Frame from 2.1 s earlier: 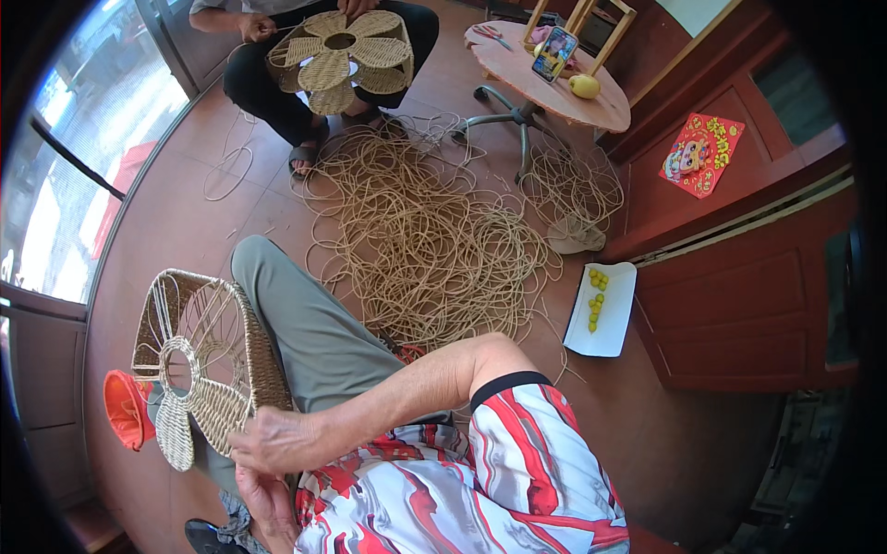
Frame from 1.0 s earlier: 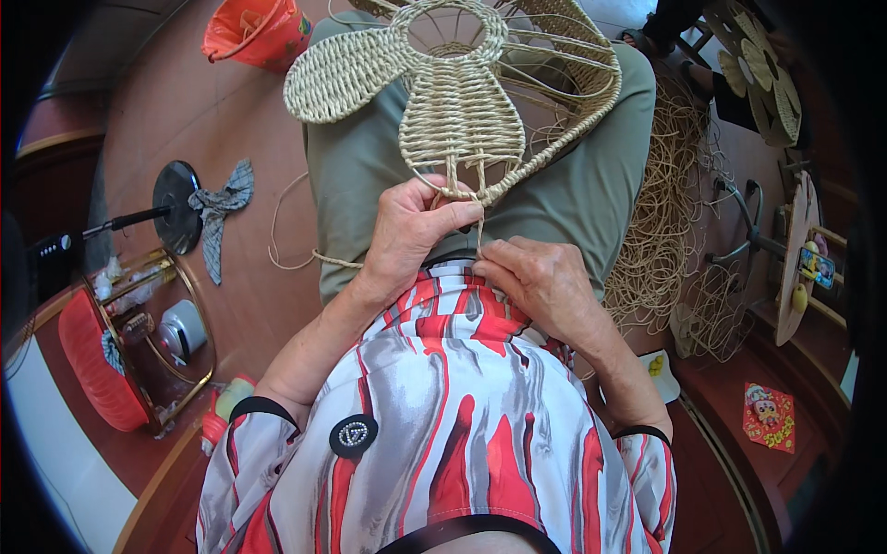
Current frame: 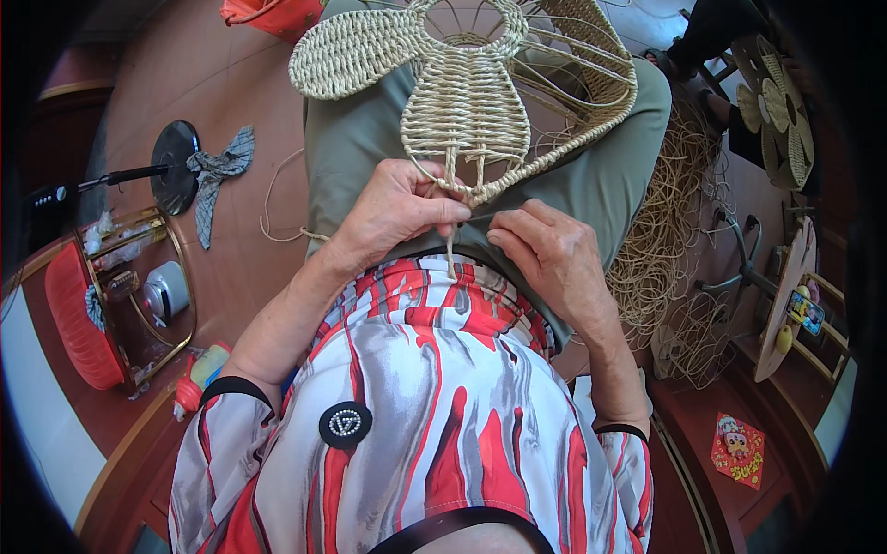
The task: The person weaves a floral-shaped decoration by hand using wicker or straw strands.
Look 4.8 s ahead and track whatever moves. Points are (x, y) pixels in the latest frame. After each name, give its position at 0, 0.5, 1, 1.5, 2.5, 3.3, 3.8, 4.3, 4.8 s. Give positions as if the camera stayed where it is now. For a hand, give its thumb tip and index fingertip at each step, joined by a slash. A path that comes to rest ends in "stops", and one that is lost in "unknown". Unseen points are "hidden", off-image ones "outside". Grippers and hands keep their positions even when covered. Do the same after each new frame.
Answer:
long straw weaving strand: (450, 249) (471, 206) (416, 230) (490, 214) (477, 199) (479, 204) (479, 198) (487, 212) (484, 203)
left hand: (459, 207)/(463, 199) (459, 192)/(462, 152) (445, 196)/(472, 177) (449, 176)/(469, 185) (459, 198)/(470, 189) (484, 186)/(495, 176) (466, 201)/(490, 185) (467, 197)/(474, 182) (471, 199)/(477, 189)
right hand: (497, 239)/(507, 231) (509, 200)/(507, 182) (503, 189)/(481, 165) (502, 237)/(521, 239) (509, 194)/(519, 174) (510, 201)/(509, 166) (506, 203)/(510, 190) (483, 235)/(505, 242) (476, 232)/(482, 235)

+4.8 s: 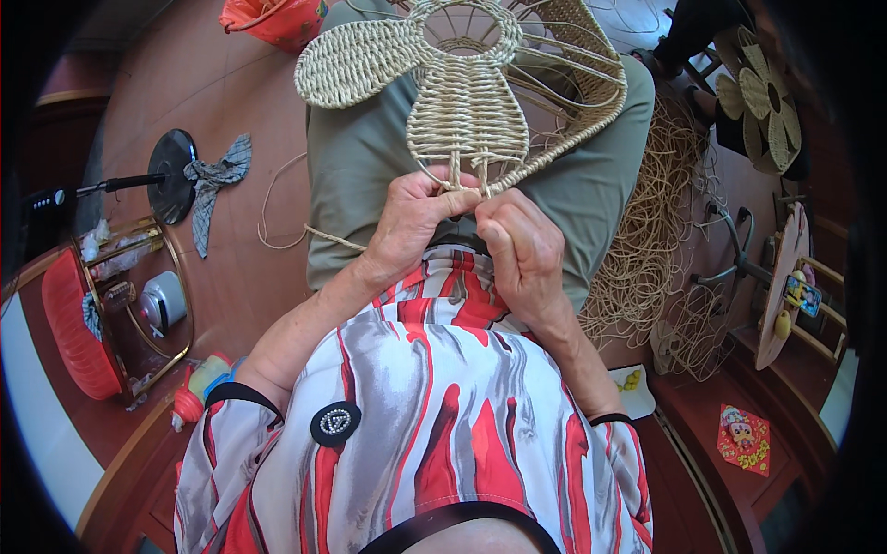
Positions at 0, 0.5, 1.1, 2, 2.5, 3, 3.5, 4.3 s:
long straw weaving strand: (484, 191) (427, 228) (324, 239) (426, 233) (431, 238) (435, 236) (289, 233) (280, 182)
left hand: (470, 192)/(475, 183) (456, 199)/(476, 166) (461, 188)/(473, 168) (434, 191)/(454, 164) (444, 210)/(469, 178) (445, 222)/(472, 191) (399, 164)/(402, 158) (424, 198)/(415, 192)
right hand: (478, 219)/(483, 222) (499, 176)/(499, 169) (479, 178)/(473, 158) (464, 174)/(462, 164) (453, 211)/(452, 189) (474, 210)/(478, 177) (465, 202)/(465, 182) (456, 212)/(466, 181)

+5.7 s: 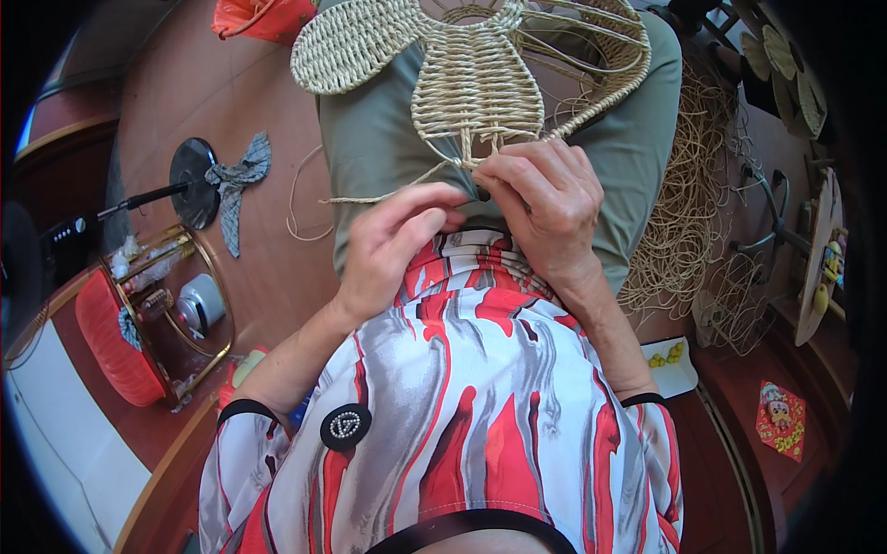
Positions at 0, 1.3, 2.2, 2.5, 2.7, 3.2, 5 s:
long straw weaving strand: (388, 194) (371, 169) (367, 161) (369, 162) (370, 163) (369, 158) (355, 66)
left hand: (449, 211)/(466, 189) (493, 164)/(503, 157) (460, 164)/(486, 156) (486, 175)/(506, 159) (494, 169)/(510, 157) (497, 170)/(508, 157) (449, 147)/(449, 149)
right hand: (489, 178)/(496, 170) (520, 189)/(523, 153) (485, 182)/(488, 164) (496, 186)/(508, 150) (498, 182)/(500, 147) (492, 195)/(472, 166) outside

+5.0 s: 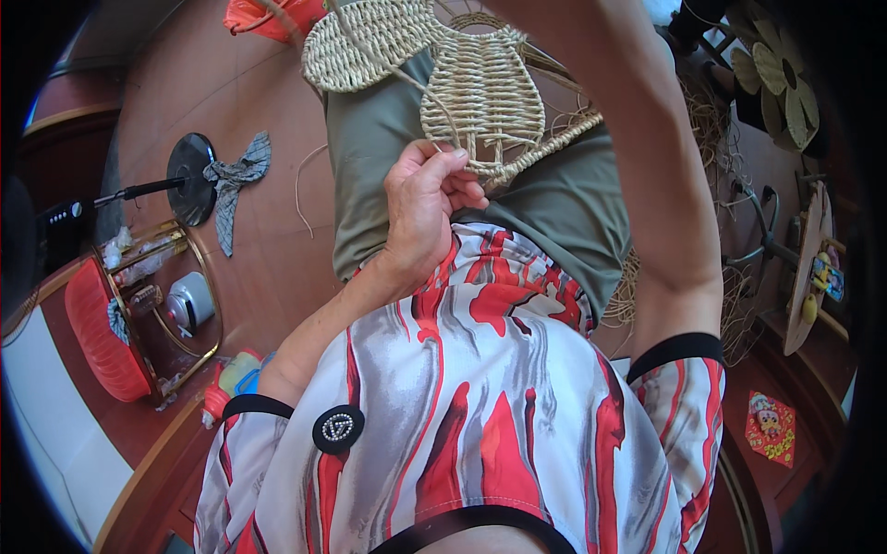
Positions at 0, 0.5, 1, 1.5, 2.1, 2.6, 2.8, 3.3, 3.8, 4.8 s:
woven flower-shaped wicker frame: (482, 62) (484, 64) (487, 57) (511, 27) (511, 30) (473, 40) (478, 41) (477, 44) (503, 38) (502, 65)
long straw weaving strand: (381, 62) (346, 233) (362, 162) (411, 162) (479, 165) (635, 223) (611, 220) (503, 187) (603, 184) (599, 191)
left hand: (456, 151)/(454, 153) (459, 159)/(471, 160) (452, 147)/(488, 150) (422, 152)/(457, 143) (414, 157)/(428, 164) (429, 161)/(435, 167) (429, 163)/(436, 165) (432, 167)/(438, 169) (457, 164)/(452, 174) (487, 178)/(509, 159)
right hand: outside (516, 141)/(520, 114) (521, 163)/(493, 151) (472, 190)/(477, 172) (511, 197)/(522, 165) (723, 264)/(737, 263) (666, 219)/(685, 208) (541, 222)/(562, 224) (656, 216)/(684, 196) (705, 155)/(708, 131)

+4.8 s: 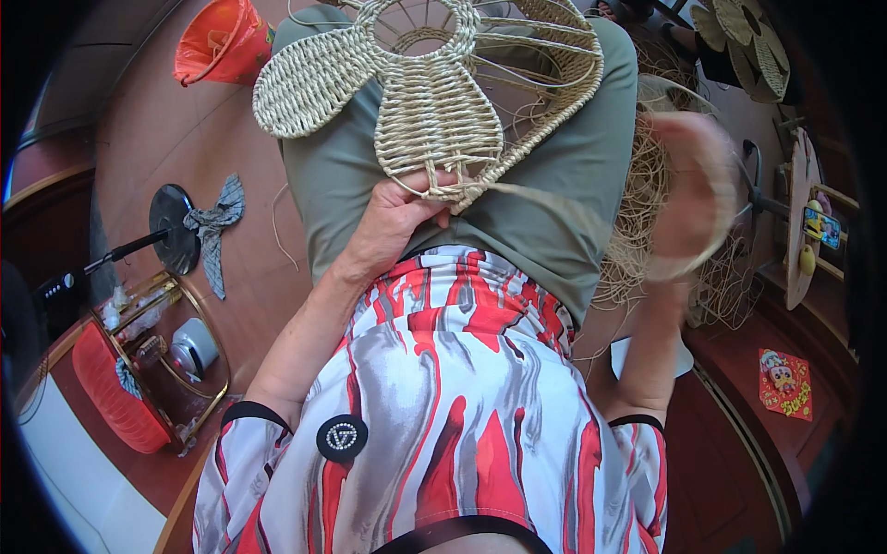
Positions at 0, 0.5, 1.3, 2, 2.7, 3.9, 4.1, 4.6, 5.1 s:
woven flower-shaped wicker frame: (441, 80) (443, 81) (458, 68) (454, 60) (449, 65) (437, 72) stops
long straw weaving strand: (554, 202) (596, 144) (587, 101) (565, 101) (570, 95) (559, 96) (562, 103) (555, 95) (563, 97)
left hand: (444, 200)/(463, 176) (465, 176)/(468, 149) (477, 156)/(483, 127) (455, 154)/(462, 122) (439, 147)/(452, 117) (433, 156)/(447, 121) (439, 142)/(450, 115) (439, 162)/(453, 136) (444, 154)/(459, 127)
right hand: (668, 143)/(668, 117) (494, 203)/(481, 174) (517, 210)/(509, 182) (485, 215)/(499, 168) (476, 220)/(491, 166) (470, 219)/(482, 169) (468, 217)/(482, 166) (462, 232)/(474, 174) (482, 182)/(489, 169)

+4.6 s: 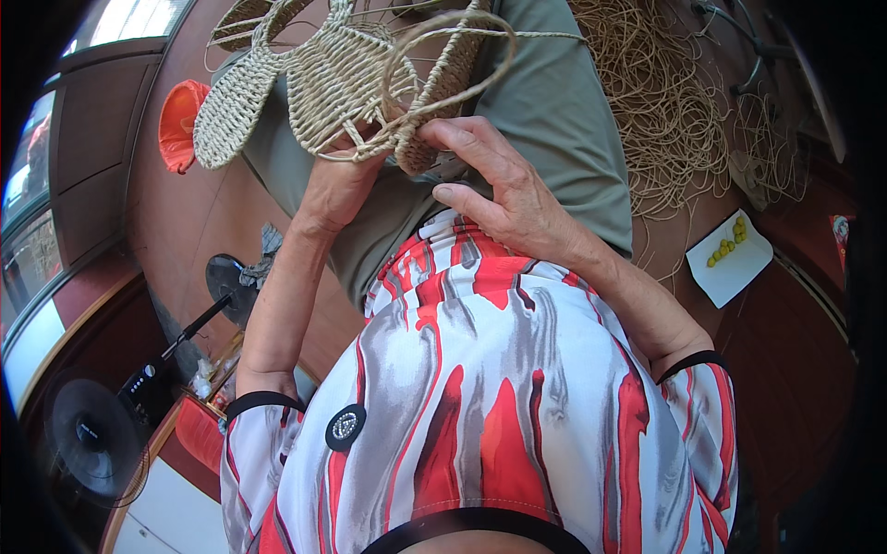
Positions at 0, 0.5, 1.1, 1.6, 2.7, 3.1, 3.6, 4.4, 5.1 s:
left hand: (398, 137)/(404, 108) (398, 128)/(403, 97) (398, 136)/(401, 112) (383, 136)/(395, 107) (387, 137)/(401, 109) (404, 154)/(412, 122) (402, 154)/(408, 116) (428, 190)/(426, 128) (420, 177)/(429, 115)
right hand: (443, 193)/(428, 132) (445, 136)/(447, 121) (436, 133)/(447, 123) (448, 167)/(426, 142) (442, 140)/(443, 128) (440, 136)/(449, 125) (447, 143)/(448, 130) (442, 149)/(444, 140) (449, 149)/(453, 133)

